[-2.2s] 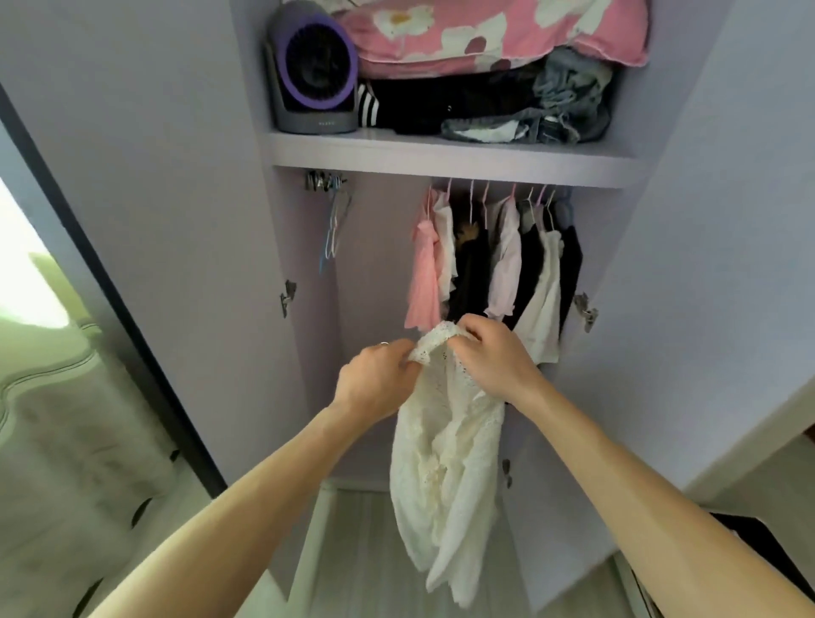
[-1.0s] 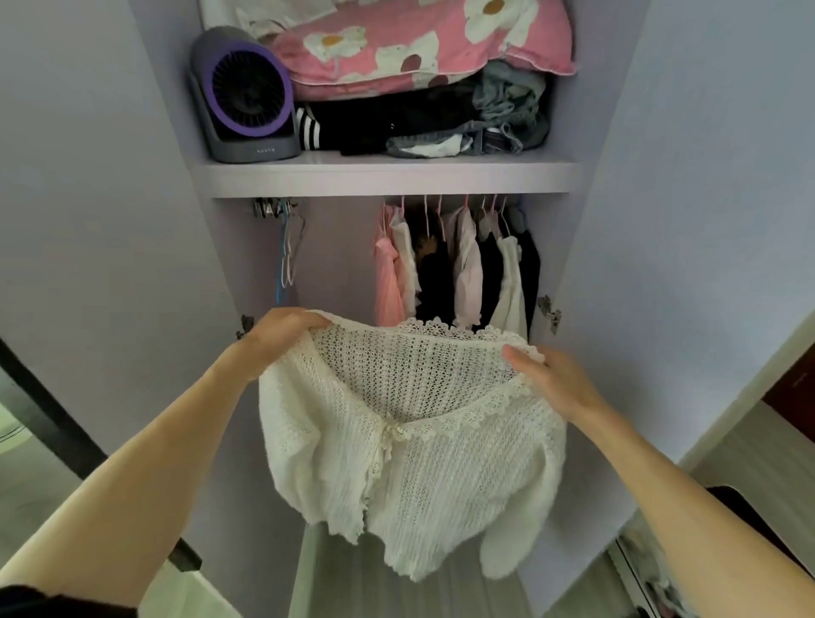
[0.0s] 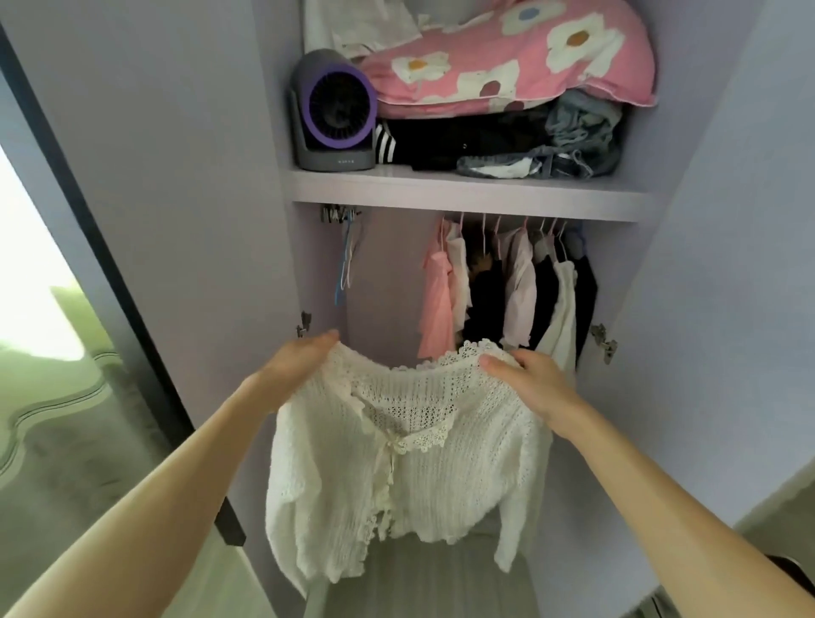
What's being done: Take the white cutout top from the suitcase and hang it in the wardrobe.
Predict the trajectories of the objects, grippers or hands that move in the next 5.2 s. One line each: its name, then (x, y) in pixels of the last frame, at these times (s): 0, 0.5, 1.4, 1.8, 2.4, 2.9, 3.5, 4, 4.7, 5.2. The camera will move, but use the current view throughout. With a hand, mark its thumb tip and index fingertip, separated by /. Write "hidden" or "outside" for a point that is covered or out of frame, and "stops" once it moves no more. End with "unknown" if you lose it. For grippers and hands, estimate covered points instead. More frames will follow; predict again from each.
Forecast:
white knit cutout top: (401, 452) (402, 456) (280, 354) (268, 366) (267, 367) (293, 386) (452, 464) (448, 466) (449, 438) (443, 395)
white wire hanger: (353, 248) (353, 248) (352, 245) (347, 250) (366, 240) (396, 277) (455, 345) (543, 411) (573, 444) (570, 367)
left hand: (347, 328)/(337, 341) (423, 365)/(398, 374) (256, 270)/(263, 249) (265, 277)/(268, 253) (254, 274)/(253, 267) (274, 310)/(276, 314) (442, 368)/(447, 392) (499, 399)/(482, 410) (406, 381)/(396, 379) (479, 295)/(441, 306)
right hand: (477, 355)/(479, 363) (415, 327)/(412, 337) (342, 264)/(350, 277) (336, 258)/(351, 276) (370, 236)/(373, 255) (419, 285)/(409, 312) (501, 384)/(514, 422) (563, 350)/(571, 367) (545, 366)/(546, 374) (612, 344)/(591, 366)

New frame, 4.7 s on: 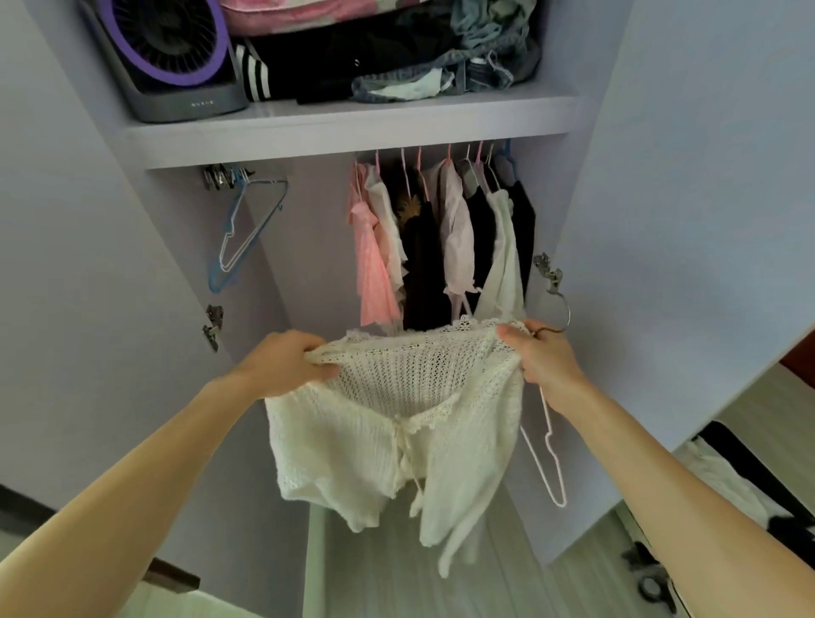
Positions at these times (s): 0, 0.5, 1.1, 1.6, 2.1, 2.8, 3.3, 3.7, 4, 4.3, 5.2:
white knit cutout top: (401, 427) (379, 390) (388, 387) (386, 371) (385, 387) (431, 395) (424, 392) (406, 401) (382, 382) (377, 379) (349, 278)
white wire hanger: (535, 401) (523, 321) (457, 173) (438, 219) (427, 295) (443, 275) (419, 281) (397, 281) (351, 253) (325, 248) (316, 191)
left hand: (340, 372)/(328, 373) (401, 258)/(357, 282) (429, 217)/(415, 252) (390, 175)/(398, 196) (330, 224)/(307, 261) (353, 279)/(356, 298) (362, 255)/(370, 276) (384, 265)/(367, 290) (345, 234)/(312, 263) (324, 235)/(318, 242) (279, 170)/(259, 119)
right hand: (494, 322)/(496, 329) (563, 286)/(544, 318) (512, 250)/(528, 283) (471, 284)/(480, 296) (446, 278)/(466, 301) (443, 225)/(474, 246) (419, 224)/(442, 253) (424, 241)/(429, 253) (463, 266)/(477, 293) (424, 283)/(422, 295) (343, 217)/(341, 210)

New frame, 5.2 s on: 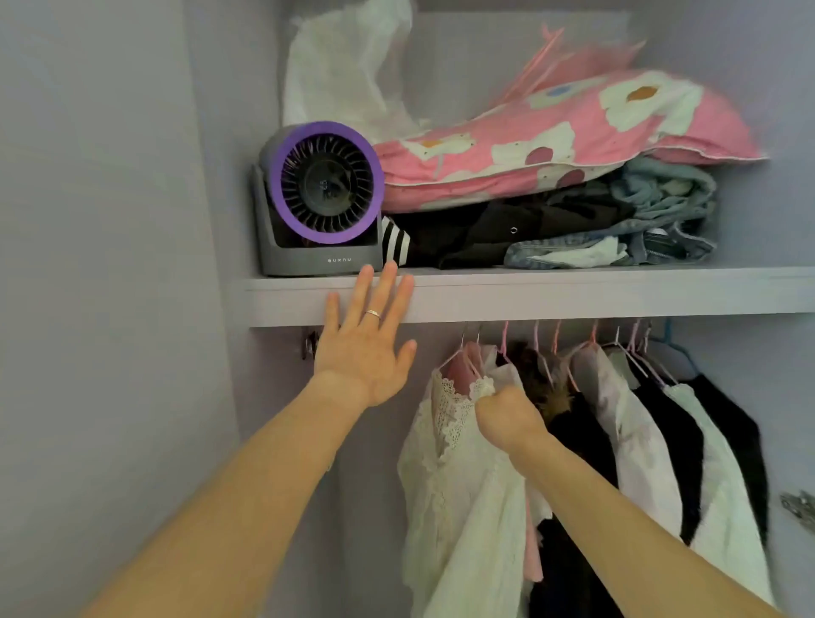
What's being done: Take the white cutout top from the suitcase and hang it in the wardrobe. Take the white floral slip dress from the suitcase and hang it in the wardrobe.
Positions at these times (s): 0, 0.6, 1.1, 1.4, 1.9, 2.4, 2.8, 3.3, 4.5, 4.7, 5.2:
white knit cutout top: (465, 497) (454, 506) (488, 506) (582, 485) stops
white wire hanger: (463, 367) (459, 379) (475, 370) (472, 344) hidden hidden hidden hidden hidden hidden hidden
left hand: (413, 336)/(404, 275) (404, 363)/(402, 282) (406, 368)/(403, 282) (404, 377)/(399, 280) outside/(804, 453) unknown
right hand: (487, 407)/(481, 396) (477, 417)/(498, 392) (499, 424)/(515, 390) (519, 455)/(534, 421) outside unknown

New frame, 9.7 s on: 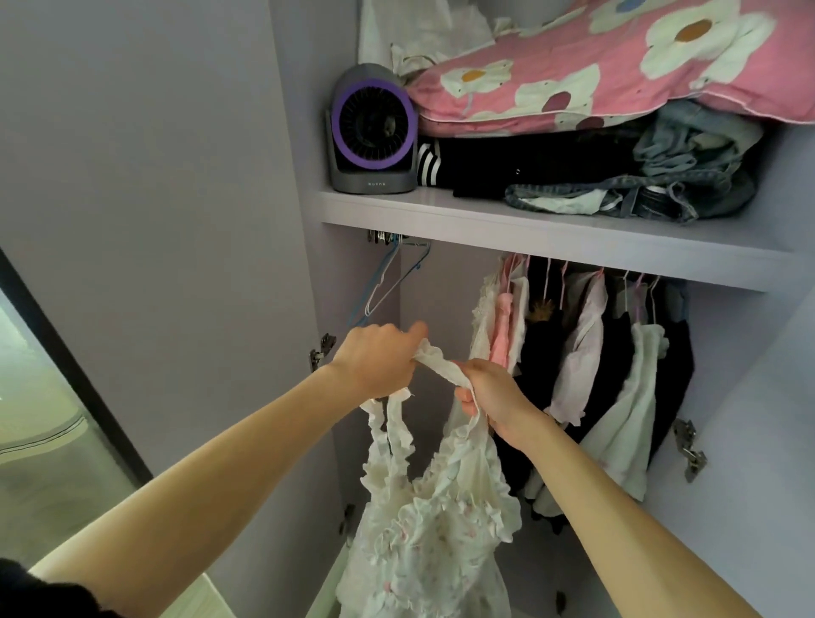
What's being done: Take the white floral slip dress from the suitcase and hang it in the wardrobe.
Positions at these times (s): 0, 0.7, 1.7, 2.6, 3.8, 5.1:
white floral slip dress: (430, 529) (306, 402) (298, 379) (384, 522) (366, 557) (401, 552)
white wire hanger: (396, 274) (396, 274) (427, 274) (430, 376) (534, 413) (506, 438)
left hand: (410, 346)/(412, 331) (283, 292)/(290, 242) (287, 300)/(294, 258) (407, 382)/(408, 405) (456, 459)/(452, 445) (410, 387)/(425, 399)
right hand: (451, 363)/(451, 379) (366, 306)/(374, 316) (410, 286)/(404, 314) (441, 437)/(452, 481) (561, 412)/(558, 406) (478, 391)/(480, 411)

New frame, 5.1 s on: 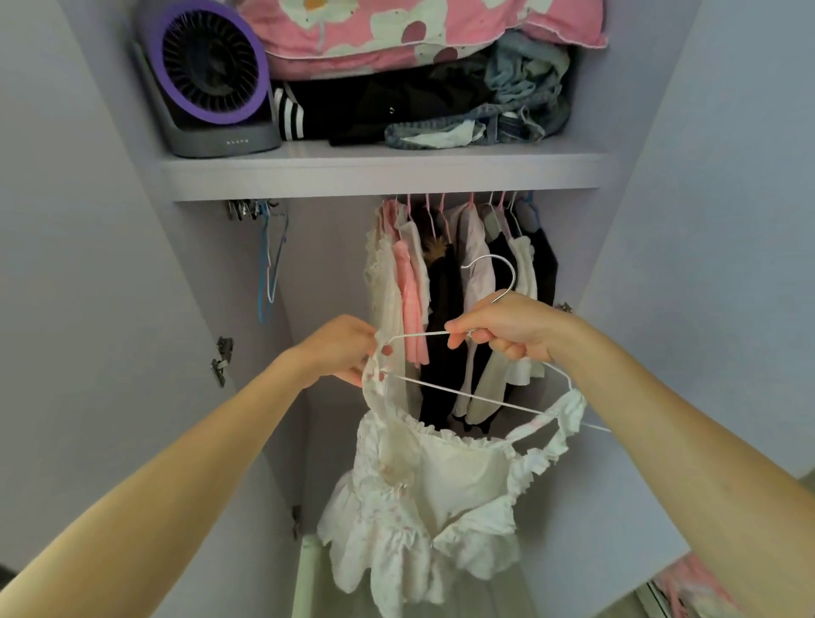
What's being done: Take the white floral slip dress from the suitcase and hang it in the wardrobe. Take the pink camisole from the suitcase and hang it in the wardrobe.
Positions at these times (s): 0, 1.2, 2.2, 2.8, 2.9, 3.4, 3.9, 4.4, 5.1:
white floral slip dress: (427, 503) (415, 459) (334, 369) (350, 346) (352, 342) (380, 328) (380, 328) (380, 328) hidden
white wire hanger: (474, 363) (411, 310) (344, 247) (361, 233) (364, 231) (359, 216) hidden hidden hidden
left hand: (371, 352)/(388, 358) (377, 274)/(358, 291) (180, 279)/(175, 235) unknown
right hand: (447, 328)/(452, 346) (480, 324)/(492, 353) (356, 268)/(359, 274) unknown

